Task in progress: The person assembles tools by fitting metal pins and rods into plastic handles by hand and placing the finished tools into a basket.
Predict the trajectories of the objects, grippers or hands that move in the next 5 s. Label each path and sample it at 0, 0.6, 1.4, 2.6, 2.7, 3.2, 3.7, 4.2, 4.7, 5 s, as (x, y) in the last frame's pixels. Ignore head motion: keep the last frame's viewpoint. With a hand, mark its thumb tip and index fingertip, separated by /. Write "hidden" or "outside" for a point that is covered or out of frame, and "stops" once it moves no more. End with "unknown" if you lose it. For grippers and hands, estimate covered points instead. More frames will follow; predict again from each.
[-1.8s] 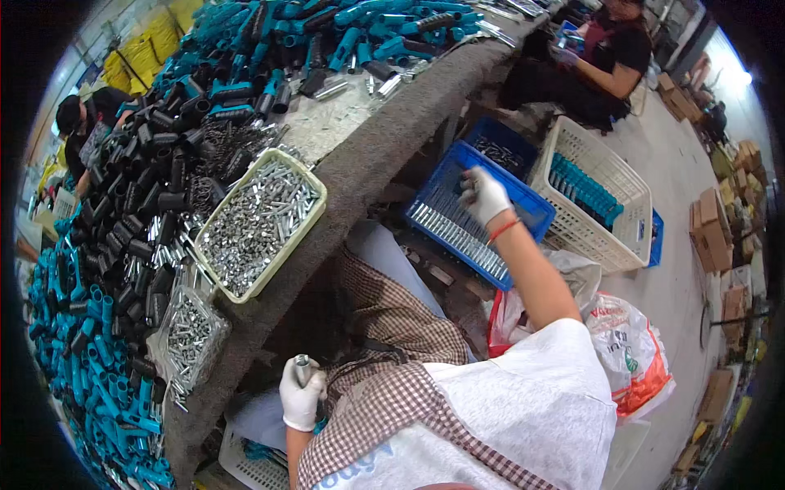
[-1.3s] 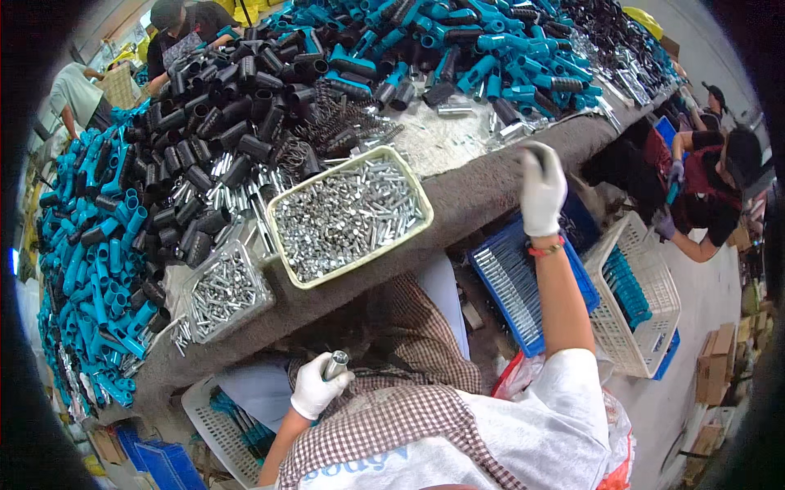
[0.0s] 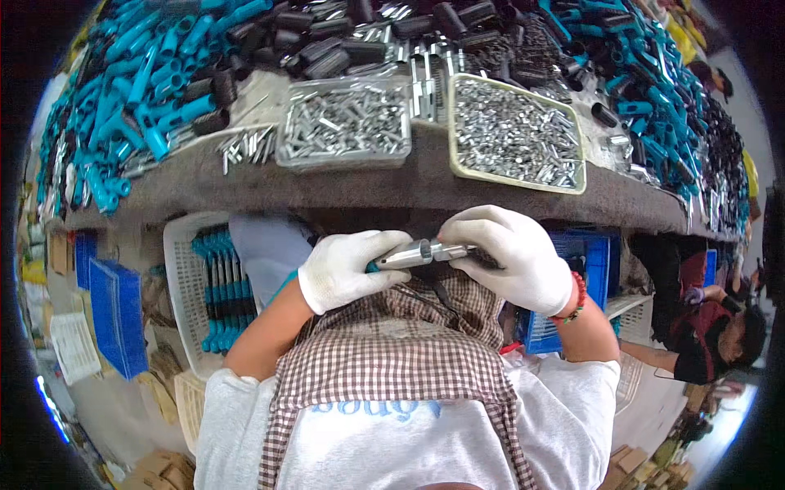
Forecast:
teal-handled tool with black grip and metal shaft: (343, 269) (301, 287) (297, 271) (301, 279) (298, 268) (294, 271) (301, 258) (302, 255) (303, 260) (312, 268)
metal end cap: (451, 251) (406, 274) (406, 269) (385, 276) (389, 279) (378, 273) (378, 277) (385, 269) (383, 275) (379, 285)
left hand: (402, 281)/(405, 244) (375, 294)/(381, 256) (365, 285)/(372, 251) (353, 291)/(360, 264) (349, 286)/(359, 262) (349, 287)/(353, 263) (347, 282)/(358, 259) (352, 276)/(368, 255) (352, 280)/(368, 254) (350, 276)/(358, 259)
right hand: (461, 263)/(451, 237) (420, 278)/(422, 255) (412, 290)/(423, 259) (386, 297)/(410, 276) (385, 290)/(408, 285) (381, 286)/(397, 269) (377, 291)/(393, 286) (383, 292)/(398, 272) (383, 293)/(403, 275) (381, 302)/(403, 283)

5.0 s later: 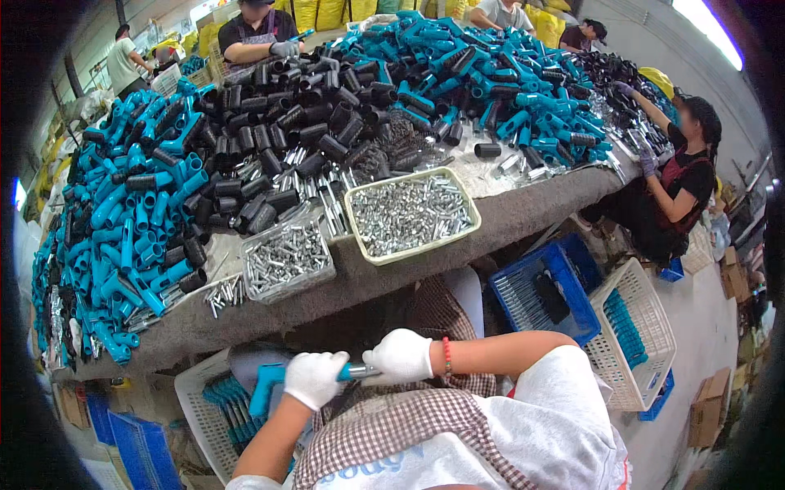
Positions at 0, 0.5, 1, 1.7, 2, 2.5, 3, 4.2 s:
teal-handled tool with black grip and metal shaft: (307, 375) (323, 355) (412, 344) (392, 343) hidden hidden hidden (299, 408)
metal end cap: (364, 370) (232, 398) hidden hidden hidden hidden hidden (284, 461)
left hand: (341, 374)/(342, 358) (306, 355)/(309, 341) (389, 328)/(409, 332) (380, 332)/(386, 327) (382, 321)/(379, 319) (390, 333)/(389, 328) (389, 332)/(388, 324) (314, 428)/(290, 411)
right hand: (371, 383)/(384, 362) (385, 357)/(371, 306) (404, 355)/(412, 341) (378, 354)/(387, 334) (374, 352)/(385, 349) (371, 362)/(366, 353) (365, 358)/(372, 353) (329, 370)/(303, 345)

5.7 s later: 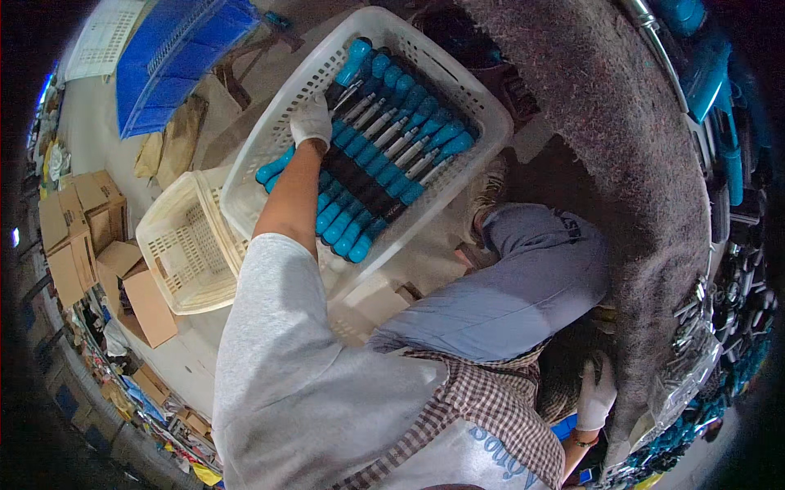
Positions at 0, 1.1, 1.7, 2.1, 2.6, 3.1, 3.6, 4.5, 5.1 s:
teal-handled tool with black grip and metal shaft: (304, 137) (306, 141) (325, 126) (309, 137) (301, 141) (301, 141) (301, 148) (312, 138) (313, 141)
metal end cap: (350, 89) (357, 103) (361, 105) (362, 102) (356, 96) (350, 97) (359, 106) hidden hidden
left hand: (328, 111)/(317, 99) (332, 106)/(334, 93) (345, 67)/(343, 55) (341, 103)/(331, 91) (332, 100)/(323, 87) (328, 100)/(326, 91) (340, 112)/(341, 105) (373, 102)/(373, 85) (353, 61)/(357, 50)
right hand: (590, 365)/(601, 354) (580, 359)/(591, 347) (574, 361)/(588, 349) (571, 359)/(582, 349) (569, 360)/(579, 350) (570, 357)/(580, 350) (571, 353)/(582, 343) (563, 355)/(575, 345) (559, 356)/(569, 347)

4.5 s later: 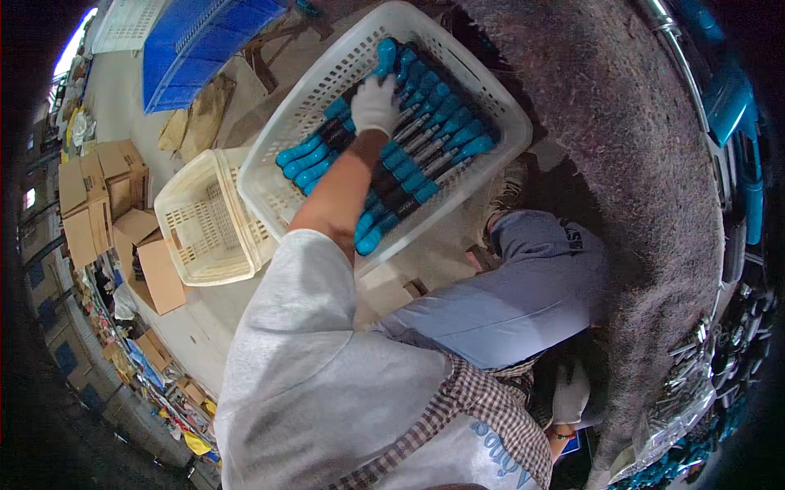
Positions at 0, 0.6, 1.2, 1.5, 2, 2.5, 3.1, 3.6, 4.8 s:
short teal plastic tube: hidden hidden hidden hidden (745, 178) (726, 145) (740, 309) stops
left hand: (391, 97)/(392, 80) (374, 54)/(378, 44) (523, 333)/(542, 318) (529, 348)/(534, 341) (552, 266)/(564, 254) (688, 89)/(709, 83) (739, 250)/(757, 242) (657, 81)/(680, 73) (708, 357)/(720, 347)
right hand: (560, 369)/(574, 359) (555, 369)/(568, 360) (556, 327)/(565, 321) (594, 362)/(600, 359) (593, 413)/(598, 412) (589, 414)/(591, 413) (604, 410)/(606, 409) (600, 405)/(603, 403) (604, 431)/(622, 424)

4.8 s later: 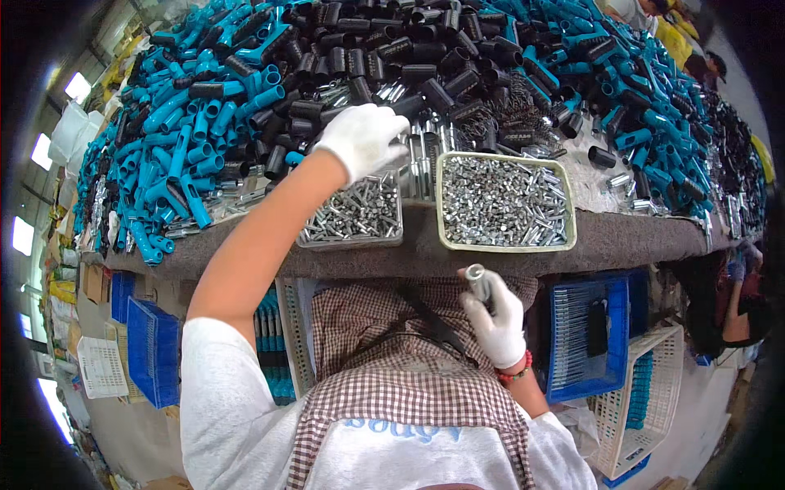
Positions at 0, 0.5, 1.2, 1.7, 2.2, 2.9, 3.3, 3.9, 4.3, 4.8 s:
slotted metal tube: (478, 283) (492, 301) (441, 299) (415, 316) (428, 323) (419, 302) (422, 303) (426, 308) (444, 323) (437, 319)
wide metal sleeve: hidden (390, 102) (404, 294) (407, 315) (404, 321) (398, 319) (402, 320) (402, 322) (413, 332) (410, 327)
long metal pin rod: hidden hidden hidden hidden hidden hidden hidden (567, 355) (539, 327) (497, 312)
left hand: (405, 157)/(402, 139) (385, 118)/(397, 109) (423, 311)/(420, 284) (414, 327)/(416, 303) (417, 322)/(410, 307) (417, 319)/(412, 312) (422, 320)/(415, 312) (418, 323)/(418, 316) (422, 339)/(425, 315) (413, 338)/(413, 316)
right hand: (463, 298)/(467, 272) (482, 310)/(485, 286) (438, 317)/(436, 290) (413, 334)/(410, 305) (451, 320)/(451, 304) (571, 351)/(572, 349) (558, 366)/(560, 359) (568, 354)/(567, 349) (547, 326)/(573, 296) (507, 314)/(526, 287)

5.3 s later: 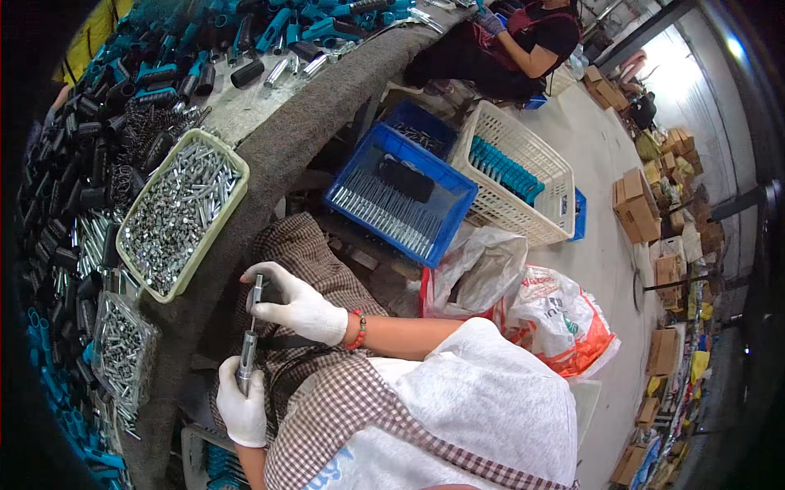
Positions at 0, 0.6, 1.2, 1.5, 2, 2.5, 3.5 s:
slotted metal tube: (249, 350) (256, 339) (254, 341) (247, 348) (238, 364) (239, 361) (222, 349)
wide metal sleeve: (244, 380) (253, 365) (249, 367) (244, 377) (241, 391) (241, 388) (224, 383)
long metal pin rod: (256, 301) (263, 303) (259, 320) (250, 326) (237, 343) (237, 342) (223, 329)
dark coil spring: hidden hidden hidden hidden (133, 161) (102, 164) (223, 304)
left hand: (256, 375)/(239, 362) (264, 369)/(244, 358) (261, 365)/(242, 360) (257, 373)/(242, 369) (249, 386)/(239, 387) (252, 386)/(242, 390) (234, 387)/(214, 376)
right hand: (254, 312)/(244, 279) (266, 301)/(256, 292) (262, 315)/(254, 316) (268, 271)/(255, 262) (131, 164)/(133, 153) (95, 150)/(103, 137) (225, 273)/(211, 260)

